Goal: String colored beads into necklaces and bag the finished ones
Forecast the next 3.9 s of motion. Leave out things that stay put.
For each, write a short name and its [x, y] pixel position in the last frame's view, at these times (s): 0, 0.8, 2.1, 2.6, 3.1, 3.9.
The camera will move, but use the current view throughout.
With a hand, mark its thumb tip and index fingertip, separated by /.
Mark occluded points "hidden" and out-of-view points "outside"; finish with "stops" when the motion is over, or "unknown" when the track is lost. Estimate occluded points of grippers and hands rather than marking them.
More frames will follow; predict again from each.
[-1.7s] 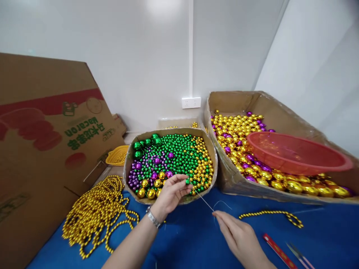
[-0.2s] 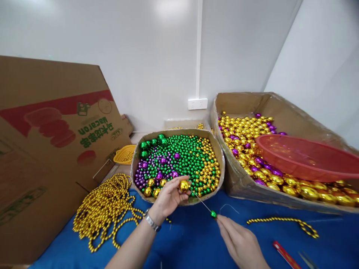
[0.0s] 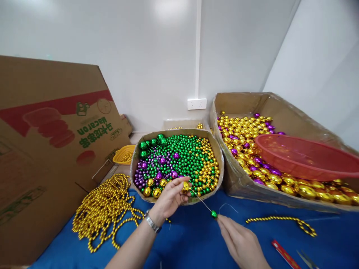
long beading needle: [206, 205] [205, 208] [208, 209] [197, 205] [200, 210] hidden
small green bead: [214, 214] [212, 215] [213, 214] [210, 218] [210, 221] hidden
large gold bead: [186, 187] [193, 196] [206, 207] [201, 209] [200, 210] [221, 228]
small purple bead: hidden hidden hidden [174, 179] [184, 189] [217, 224]
left hand: [184, 183]/[189, 178] [196, 200]/[195, 189] [159, 170]/[161, 167] [173, 176]/[176, 174] [183, 190]/[182, 186] [208, 215]/[211, 215]
right hand: [224, 223]/[215, 217] [222, 223]/[213, 216] [218, 222]/[214, 217] [218, 227]/[212, 220] [218, 228]/[211, 221] [229, 227]/[222, 218]

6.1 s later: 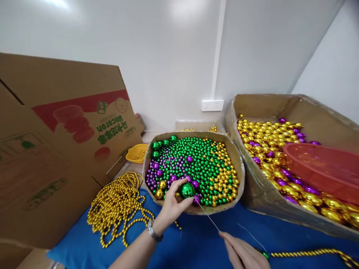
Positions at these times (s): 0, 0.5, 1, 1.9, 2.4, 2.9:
long beading needle: hidden hidden hidden [232, 223] [234, 219] [226, 218]
large green bead: [187, 191] [188, 192] [189, 194] [234, 224] [237, 223] [229, 224]
left hand: [193, 198]/[188, 180] [192, 199]/[187, 179] [193, 202]/[190, 183] [205, 197]/[208, 192] [220, 196]/[220, 196] [208, 187]/[209, 188]

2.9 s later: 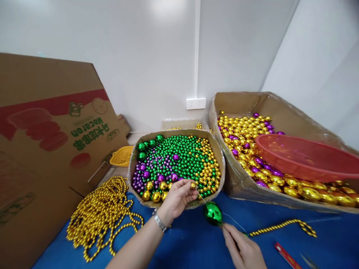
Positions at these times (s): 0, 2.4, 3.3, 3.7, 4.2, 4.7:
long beading needle: [210, 209] [206, 210] [199, 211] [201, 217] [204, 216] [205, 217]
large green bead: [213, 214] [219, 235] stops
large purple bead: hidden hidden [184, 192] [188, 202] [191, 202] [193, 205]
left hand: [192, 182]/[193, 183] [184, 186]/[185, 179] [183, 191]/[185, 185] [188, 201]/[188, 193] [192, 204]/[193, 193] [195, 206]/[196, 197]
right hand: [226, 233]/[220, 225] [220, 232]/[211, 219] [215, 232]/[208, 224] [215, 234]/[207, 227] stops

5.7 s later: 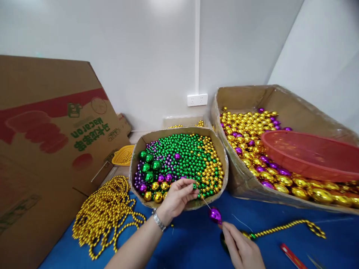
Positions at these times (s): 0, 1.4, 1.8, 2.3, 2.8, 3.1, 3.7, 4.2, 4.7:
long beading needle: [210, 208] [208, 213] [209, 213] [207, 213] [209, 218] [210, 220] [222, 215] [217, 215] [216, 215]
large purple bead: [215, 216] [214, 221] [215, 221] [215, 220] [215, 225] [217, 227] [228, 226] [225, 225] [225, 228]
small green bead: [195, 186] [207, 211] [207, 211] [206, 211] [207, 216] [208, 218] [222, 216] [218, 215] [218, 217]
large gold bead: hidden hidden [189, 198] [187, 200] [194, 206] [195, 207] [216, 206] [210, 205] [209, 207]
left hand: [193, 186]/[194, 183] [180, 187]/[183, 182] [193, 204]/[192, 189] [192, 206]/[192, 193] [198, 208]/[198, 196] [200, 211]/[197, 200] [195, 187]/[196, 188] [190, 190]/[192, 194] [193, 185]/[194, 184]
right hand: [228, 232]/[220, 224] [226, 236]/[218, 228] [227, 236]/[219, 227] [229, 237]/[221, 225] [225, 236]/[217, 226] [227, 237]/[220, 227] [235, 232]/[228, 219] stops

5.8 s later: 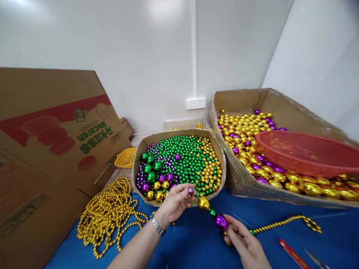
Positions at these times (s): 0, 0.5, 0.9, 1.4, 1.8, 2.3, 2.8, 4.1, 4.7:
long beading needle: [211, 211] [210, 213] [209, 215] [208, 210] [207, 206] [198, 206] hidden [271, 151] [285, 149]
large purple bead: [221, 222] [220, 224] [220, 225] [198, 209] stops
large gold bead: [204, 204] [202, 205] [202, 208] [207, 218] [206, 217] [204, 224] [218, 224] [188, 214] [188, 214]
small purple bead: [191, 191] [189, 192] [190, 195] [204, 213] [204, 209] hidden hidden hidden hidden
left hand: [190, 190]/[193, 186] [189, 190]/[193, 187] [190, 193]/[190, 191] [196, 197]/[196, 199] [198, 196]/[200, 198] [191, 195]/[193, 194] [219, 227]/[227, 217] [228, 199]/[246, 224] [230, 214]/[237, 229]
right hand: [230, 227]/[224, 216] [228, 228]/[223, 217] [227, 231]/[223, 219] [226, 225]/[220, 213] [207, 213]/[199, 203] [208, 216]/[201, 215] [237, 214]/[229, 217] [265, 178]/[255, 177] [276, 176]/[266, 173]

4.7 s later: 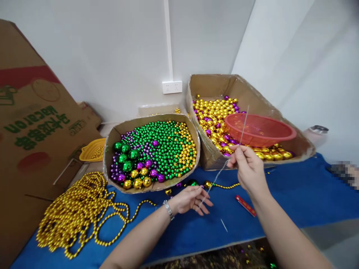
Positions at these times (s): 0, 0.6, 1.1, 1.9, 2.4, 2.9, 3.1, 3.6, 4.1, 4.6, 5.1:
long beading needle: [244, 126] [255, 125] [230, 148] [198, 176] [183, 190] [184, 187] [186, 192] [188, 195] [190, 196] [191, 197] [192, 198]
large green bead: [134, 154] [134, 154] [134, 154] [136, 152] [163, 172] [160, 175] [169, 183] [173, 187] [174, 188] [177, 189] [181, 190]
left hand: [202, 186]/[207, 197] [203, 192]/[206, 201] [186, 206]/[186, 206] [142, 156]/[140, 147] [157, 168]/[161, 163] [156, 169]/[165, 167] [168, 177]/[173, 170] [176, 191]/[178, 174] [177, 191]/[178, 174] [181, 198]/[180, 175] [182, 202]/[183, 178]
right hand: [236, 149]/[230, 148] [243, 150]/[237, 149] [258, 153]/[254, 154] [206, 190]/[201, 185] [198, 206]/[192, 202] [201, 202]/[194, 197] [200, 202]/[193, 196] [199, 202]/[193, 198] [199, 204]/[193, 201] stops

